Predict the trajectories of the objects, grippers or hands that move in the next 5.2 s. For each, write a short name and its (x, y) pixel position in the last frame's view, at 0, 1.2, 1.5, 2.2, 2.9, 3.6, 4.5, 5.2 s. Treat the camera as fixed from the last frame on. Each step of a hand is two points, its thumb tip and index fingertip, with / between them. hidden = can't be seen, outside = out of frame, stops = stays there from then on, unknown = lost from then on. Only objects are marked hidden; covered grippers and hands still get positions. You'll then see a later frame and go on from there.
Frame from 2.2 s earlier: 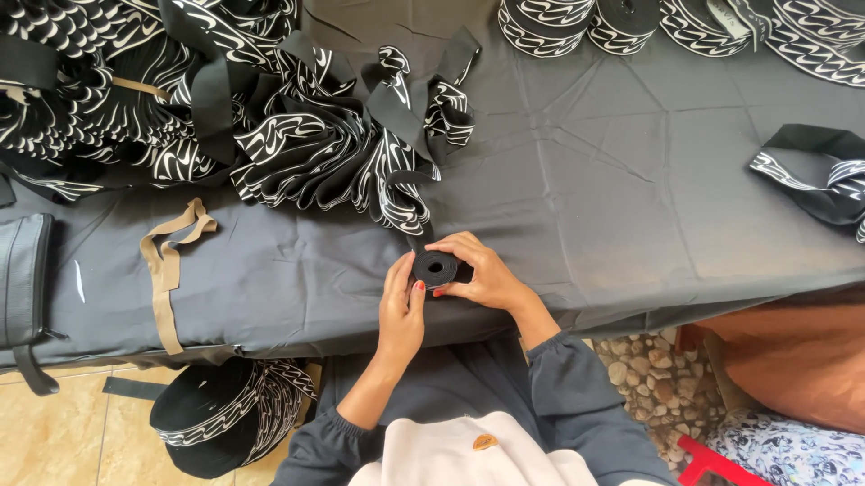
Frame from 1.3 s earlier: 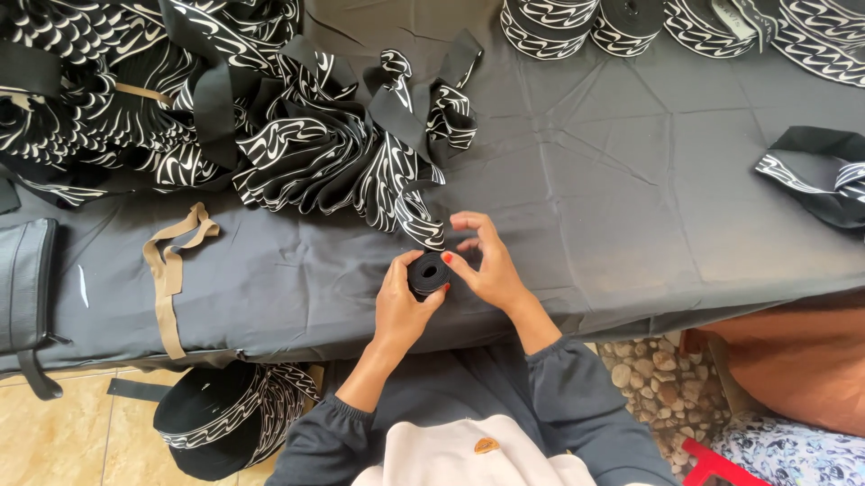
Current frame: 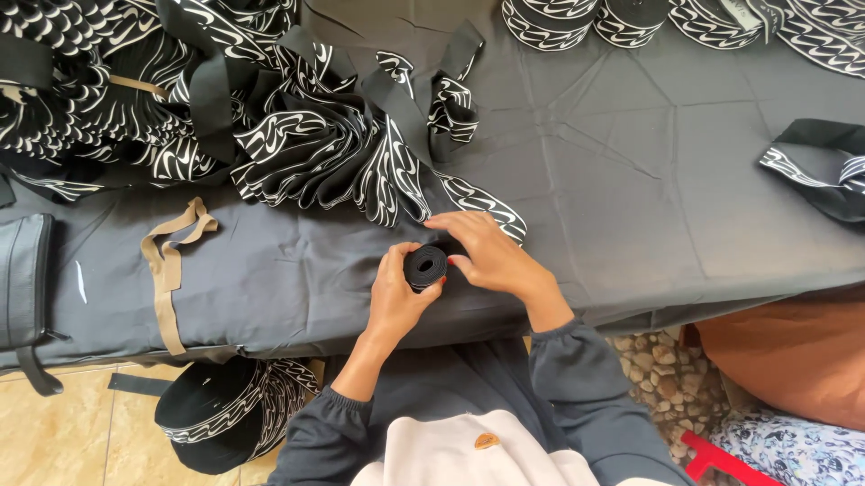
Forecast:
roll of black and white patterned elastic band: (426, 266) (427, 274) (430, 277) (434, 291) (476, 287) (521, 251) (491, 252) (489, 253)
left hand: (442, 282)/(417, 250) (435, 300)/(419, 256) (440, 296)/(433, 253) (448, 292)/(427, 271) (461, 303)/(470, 258) (313, 284)/(339, 244) (469, 269)/(468, 221) (460, 280)/(468, 249)
right hand: (453, 258)/(428, 225) (458, 281)/(456, 268) (456, 271)/(450, 238) (520, 270)/(518, 278) (482, 315)/(508, 263) (508, 260)/(539, 235) (483, 270)/(503, 233) (483, 270)/(499, 227)

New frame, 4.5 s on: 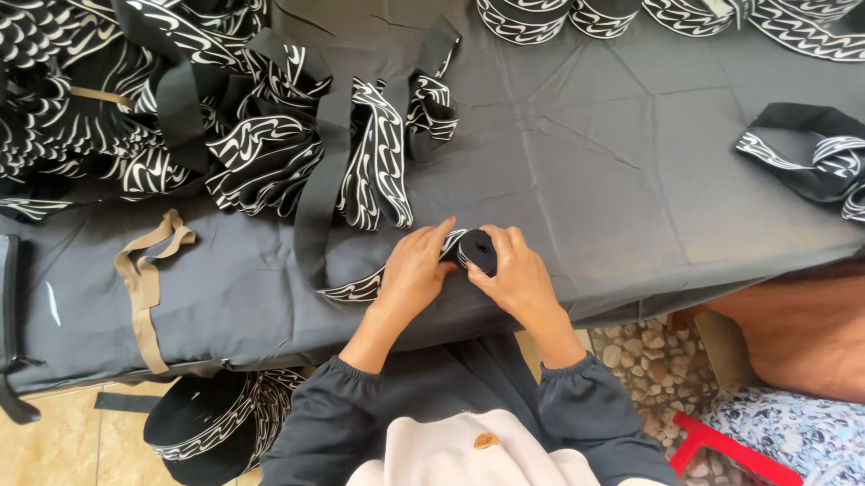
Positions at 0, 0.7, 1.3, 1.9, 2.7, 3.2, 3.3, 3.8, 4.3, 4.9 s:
roll of black and white patterned elastic band: (474, 251) (473, 251) (460, 268) (460, 276) (457, 262) (452, 271) (449, 271) (447, 271) (445, 272) (436, 275)
left hand: (453, 269)/(451, 220) (445, 280)/(452, 248) (465, 298)/(450, 244) (440, 301)/(429, 251) (434, 281)/(452, 269) (433, 301)/(438, 277) (431, 297)/(432, 269) (423, 280)/(414, 285) (429, 276)/(418, 287) (423, 287)/(408, 290)
right hand: (467, 270)/(486, 231) (468, 269)/(482, 225) (477, 288)/(482, 228) (453, 296)/(453, 246) (479, 266)/(472, 249) (442, 296)/(449, 240) (440, 293)/(444, 245) (441, 301)/(446, 250) (429, 320)/(435, 246) (427, 296)/(424, 263)

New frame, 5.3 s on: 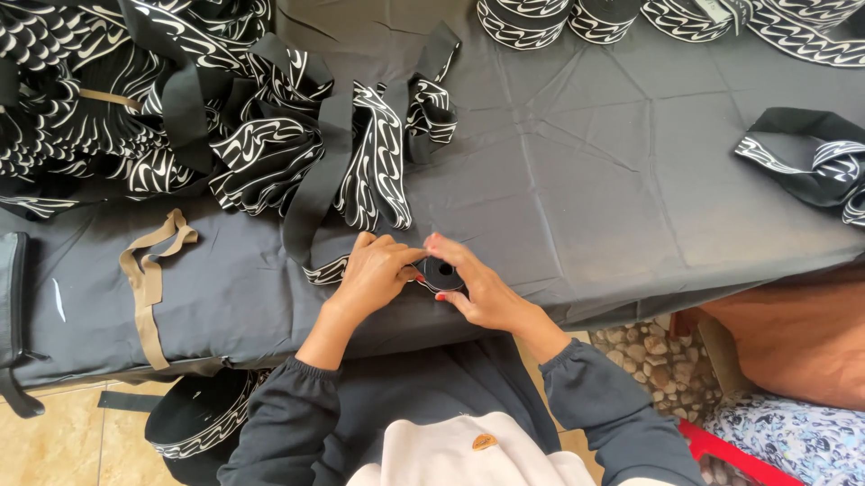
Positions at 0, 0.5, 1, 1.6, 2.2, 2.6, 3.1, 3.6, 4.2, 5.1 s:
roll of black and white patterned elastic band: (442, 271) (444, 264) (444, 263) (441, 266) (438, 258) (439, 264) (438, 269) (436, 273) (430, 266) (418, 271)
left hand: (419, 276)/(419, 259) (426, 279)/(419, 267) (422, 277)/(418, 276) (417, 276)/(419, 255) (431, 282)/(416, 267) (398, 273)/(394, 267) (424, 323)/(428, 321) (427, 307)/(408, 269) (439, 300)/(416, 247) (435, 292)/(410, 251)
right hand: (431, 296)/(426, 249) (453, 279)/(461, 251) (422, 286)/(450, 239) (441, 293)/(434, 242) (416, 298)/(439, 234) (425, 288)/(434, 240) (429, 294)/(429, 246) (429, 298)/(429, 245) (427, 297)/(434, 244) (333, 146)/(345, 100)

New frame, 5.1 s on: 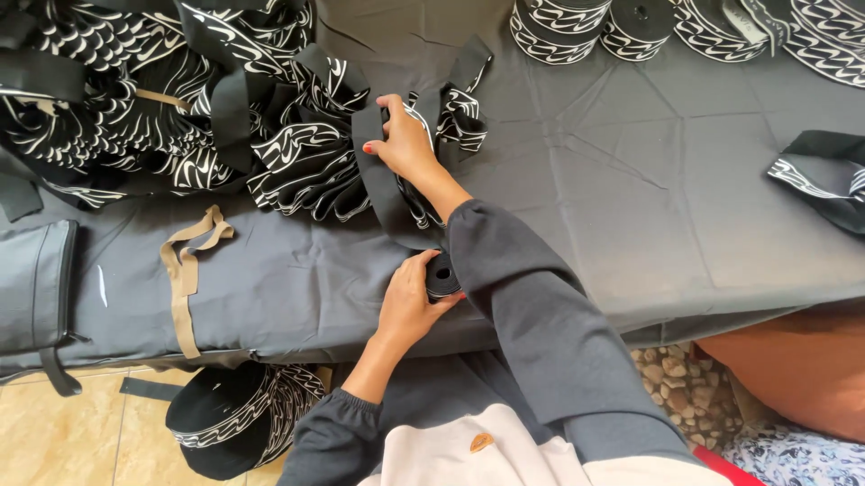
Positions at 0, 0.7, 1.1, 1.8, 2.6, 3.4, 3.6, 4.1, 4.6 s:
left hand: (458, 297)/(436, 255) (450, 295)/(428, 258) (448, 294)/(428, 256) (454, 289)/(446, 247) (426, 294)/(401, 236) (439, 299)/(431, 236) (443, 299)/(428, 246) (443, 310)/(424, 259) (449, 292)/(423, 248)
right hand: (365, 149)/(379, 106) (651, 164)/(703, 144) (460, 258)/(444, 241) (477, 283)/(475, 283) (440, 298)/(459, 260) (453, 288)/(465, 266) (447, 295)/(463, 263) (443, 293)/(456, 254) (460, 286)/(467, 276)

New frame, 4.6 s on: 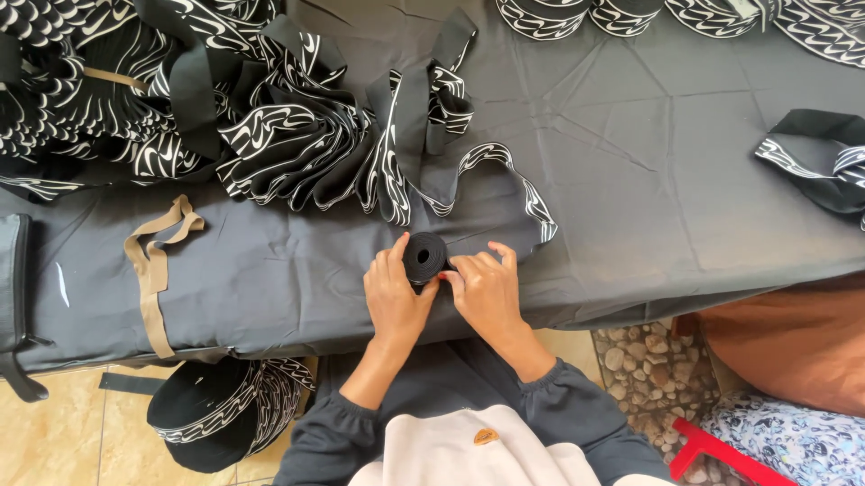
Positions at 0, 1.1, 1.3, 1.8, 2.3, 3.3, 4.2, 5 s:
left hand: (433, 280)/(405, 236) (411, 287)/(429, 236) (434, 327)/(425, 230) (473, 298)/(450, 215) (451, 292)/(440, 225) (451, 275)/(413, 230) (435, 310)/(393, 265) (444, 297)/(421, 239)
right hand: (444, 273)/(452, 264) (430, 290)/(441, 247) (432, 289)/(441, 244) (444, 282)/(449, 251) (439, 285)/(447, 249) (445, 272)/(448, 264) (424, 294)/(440, 248) (443, 291)/(443, 251)

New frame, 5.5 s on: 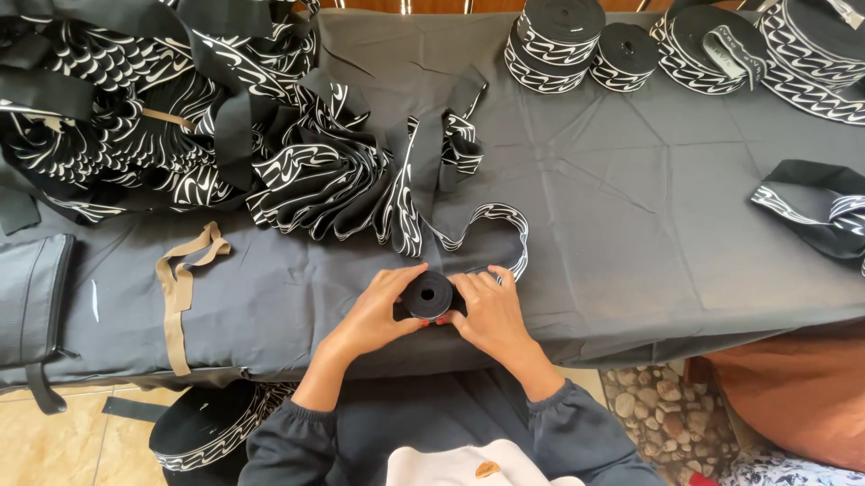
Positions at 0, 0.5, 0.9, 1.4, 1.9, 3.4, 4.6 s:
left hand: (420, 326)/(425, 268) (444, 313)/(403, 281) (421, 318)/(412, 263) (427, 312)/(407, 269) (422, 321)/(415, 267) (422, 322)/(434, 279) (422, 341)/(421, 249)
right hand: (446, 316)/(450, 282) (445, 310)/(452, 294) (442, 307)/(451, 288) (451, 303)/(458, 300) (445, 315)/(447, 314) (454, 315)/(450, 317) (433, 323)/(446, 278)

